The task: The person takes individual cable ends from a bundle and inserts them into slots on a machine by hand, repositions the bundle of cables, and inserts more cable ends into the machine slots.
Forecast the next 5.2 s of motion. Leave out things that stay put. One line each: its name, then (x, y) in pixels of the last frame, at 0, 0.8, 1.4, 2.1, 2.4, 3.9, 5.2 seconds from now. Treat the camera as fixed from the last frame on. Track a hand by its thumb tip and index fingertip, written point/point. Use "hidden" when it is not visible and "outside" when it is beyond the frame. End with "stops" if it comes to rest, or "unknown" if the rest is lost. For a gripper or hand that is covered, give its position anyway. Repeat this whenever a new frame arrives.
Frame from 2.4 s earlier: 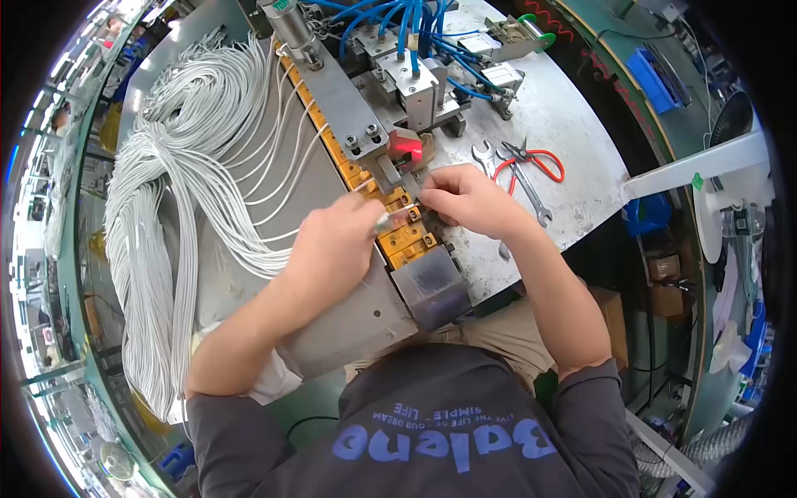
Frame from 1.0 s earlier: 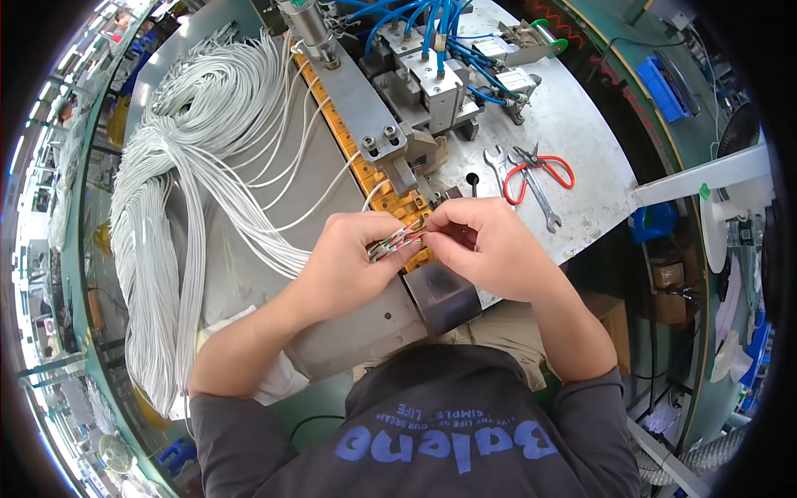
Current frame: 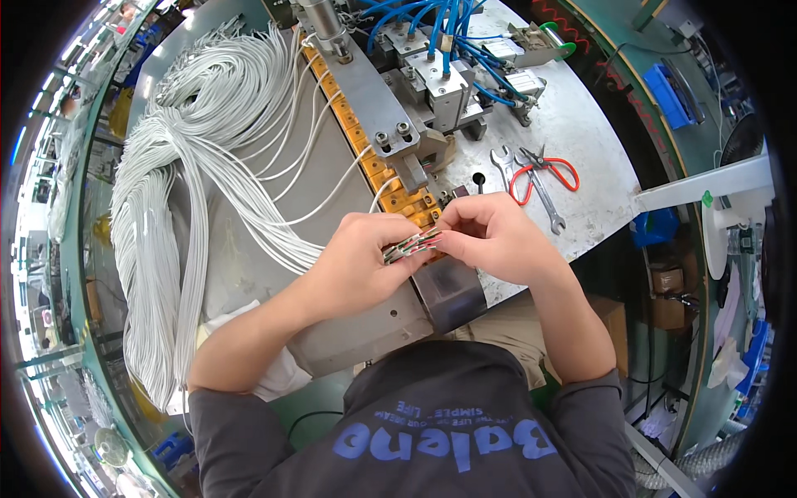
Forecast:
bundle of white cables: (252, 209) (245, 211) (241, 206) (240, 207) (233, 203) (244, 213) (245, 204)
white cable: hidden (426, 218) (425, 213) (378, 181) (355, 167) stops
left hand: (427, 253)/(422, 253) (402, 230)/(403, 220) (393, 245)/(402, 234) (389, 195)/(379, 182) (368, 254)/(362, 246) (425, 255)/(427, 255) (393, 239)/(390, 229)
right hand: (436, 244)/(443, 249) (448, 207)/(451, 219) (443, 202)/(452, 216) (446, 219)/(442, 217) (448, 222)/(445, 219) (438, 248)/(442, 250) (443, 200)/(447, 210)

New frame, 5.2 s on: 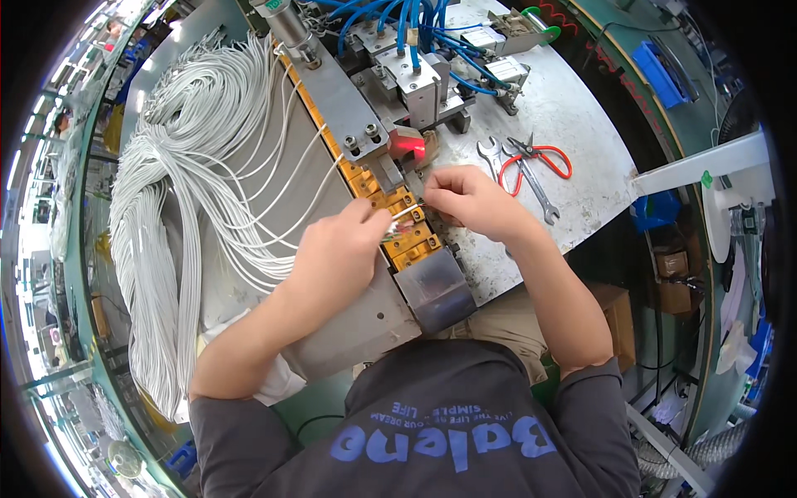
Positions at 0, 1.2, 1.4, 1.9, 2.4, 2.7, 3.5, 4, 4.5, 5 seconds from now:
white cable: (405, 212) (359, 191) (359, 191) (359, 191) (359, 191) (359, 191) (359, 191) (359, 191) hidden hidden
white cable: hidden hidden hidden hidden hidden (417, 221) (408, 211) (408, 211) (387, 220) (360, 191)
left hand: (376, 240)/(372, 230) (400, 245)/(396, 246) (401, 239)/(398, 240) (402, 245)/(403, 247) (404, 263)/(405, 261) (395, 242)/(392, 234) (371, 245)/(378, 231) (371, 243)/(381, 225) (362, 200)/(366, 192) (393, 243)/(395, 243)
right hand: (426, 198)/(431, 207) (419, 234)/(417, 233) (414, 231)/(412, 231) (421, 240)/(421, 238) (417, 248)/(422, 249) (434, 215)/(444, 227) (423, 200)/(428, 214) (429, 193)/(436, 205) (419, 211)/(419, 211) (419, 233)/(419, 232)

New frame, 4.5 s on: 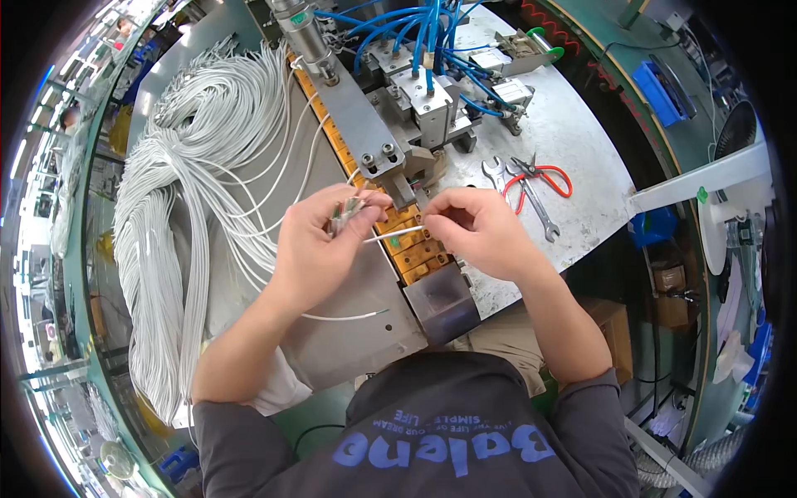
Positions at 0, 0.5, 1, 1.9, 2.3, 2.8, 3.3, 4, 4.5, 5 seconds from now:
white cable: (398, 233) (374, 204) (374, 204) (374, 204) (374, 204) hidden hidden hidden hidden hidden
white cable: hidden hidden hidden hidden (409, 225) (370, 206) stops
left hand: (377, 213)/(380, 206) (404, 255)/(405, 256) (414, 255)/(412, 247) (417, 262)/(415, 255) (389, 242)/(390, 232) (394, 246)/(398, 237) (406, 236)/(402, 236) (407, 258)/(410, 249) stops
right hand: (430, 226)/(429, 225) (429, 247)/(429, 245) (428, 248)/(426, 246) (431, 252)/(438, 256) (438, 212)/(444, 222) (432, 229)/(432, 235) (433, 231)/(431, 230) (428, 243)/(425, 241) stops

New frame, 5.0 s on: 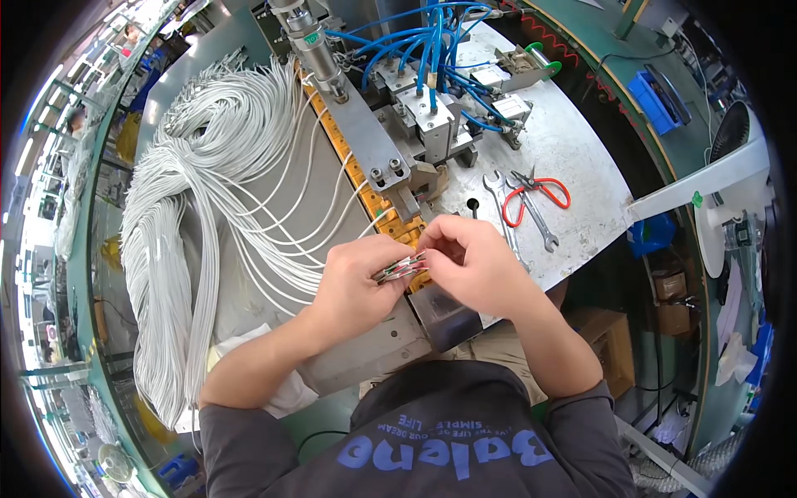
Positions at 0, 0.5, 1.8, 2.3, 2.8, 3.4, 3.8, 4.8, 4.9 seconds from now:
white cable: hidden (426, 264) (381, 217) (381, 217) (381, 217) (381, 217) hidden hidden hidden
white cable: hidden hidden hidden hidden hidden (418, 240) (408, 241) (380, 217) (380, 217)
left hand: (414, 268)/(416, 259) (415, 274)/(414, 269) (409, 254)/(407, 244) (414, 261)/(410, 260) (417, 274)/(413, 275) (393, 259)/(396, 254) (399, 250)/(401, 244) (415, 262)/(415, 260) (416, 268)/(418, 262)
right hand: (426, 254)/(426, 254) (441, 255)/(448, 261) (435, 244)/(432, 245) (425, 254)/(424, 253) (434, 260)/(438, 264) (434, 229)/(439, 238) (423, 245)/(420, 244) (426, 251)/(422, 252) (430, 253)/(428, 254)

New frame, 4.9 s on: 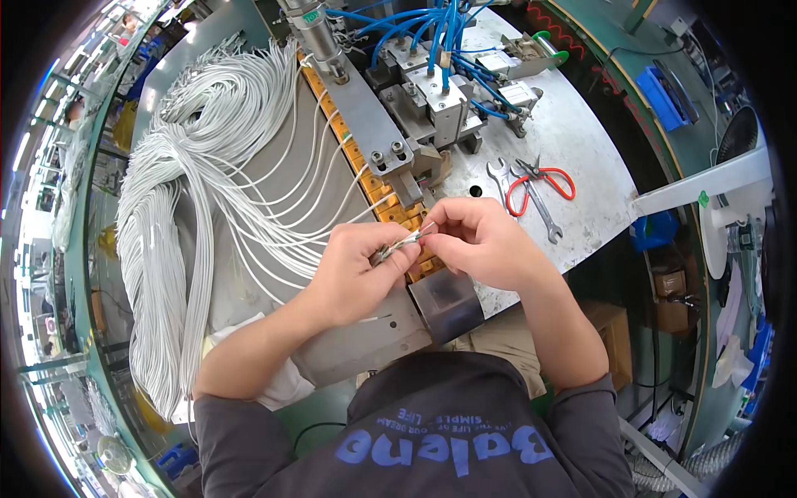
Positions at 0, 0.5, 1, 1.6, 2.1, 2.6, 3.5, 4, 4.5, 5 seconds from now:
white cable: hidden (423, 230) (420, 225) (351, 177) (351, 177) (351, 177) hidden hidden hidden hidden
white cable: hidden hidden hidden hidden hidden (415, 225) (381, 200) stops
left hand: (416, 256)/(418, 249) (401, 245)/(399, 238) (395, 239)/(399, 227) (411, 247)/(410, 235) (419, 259)/(419, 253) (393, 239)/(388, 234) (412, 224)/(410, 224) (417, 252)/(416, 259) (420, 262)/(418, 261) (392, 242)/(387, 234)
right hand: (431, 241)/(428, 242) (446, 220)/(450, 233) (447, 200)/(449, 211) (426, 235)/(430, 236) (432, 246)/(438, 253) (439, 211)/(445, 223) (430, 232)/(427, 230) (431, 242)/(430, 243) (431, 246)/(438, 253) (437, 209)/(442, 221)

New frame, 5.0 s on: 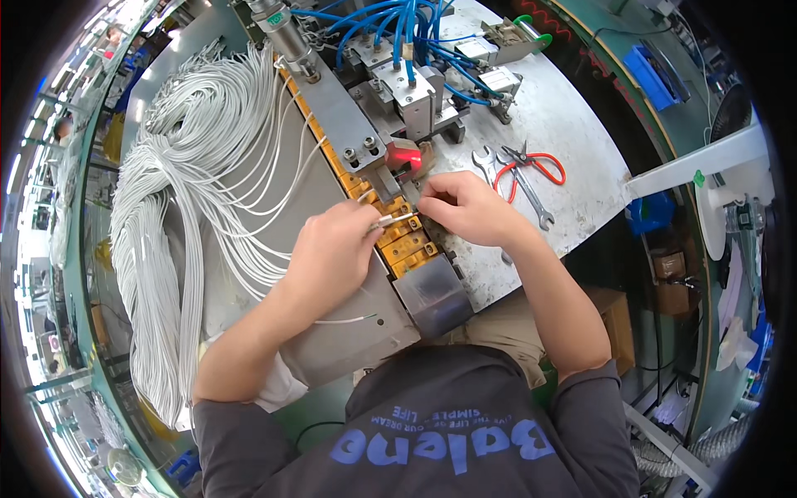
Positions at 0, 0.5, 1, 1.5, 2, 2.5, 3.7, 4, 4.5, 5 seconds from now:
white cable: (401, 218) (358, 198) (358, 198) (358, 198) (358, 198) (358, 198) hidden hidden hidden hidden
white cable: hidden hidden hidden hidden hidden (407, 237) (361, 200) stops
left hand: (377, 238)/(372, 231) (382, 244)/(388, 234) (391, 232)/(391, 230) (393, 236)/(395, 240) (395, 243)/(403, 245) (392, 247)/(391, 238) (392, 244)/(392, 238) (405, 246)/(401, 243) (400, 263)/(402, 256) (379, 234)/(378, 227)
right hand: (422, 203)/(428, 215) (420, 224)/(420, 225) (419, 227)/(417, 231) (410, 233)/(413, 231) (413, 243)/(413, 244) (430, 232)/(437, 240) (419, 237)/(419, 238) (421, 239)/(419, 238) (418, 245)/(423, 249) (423, 203)/(430, 213)

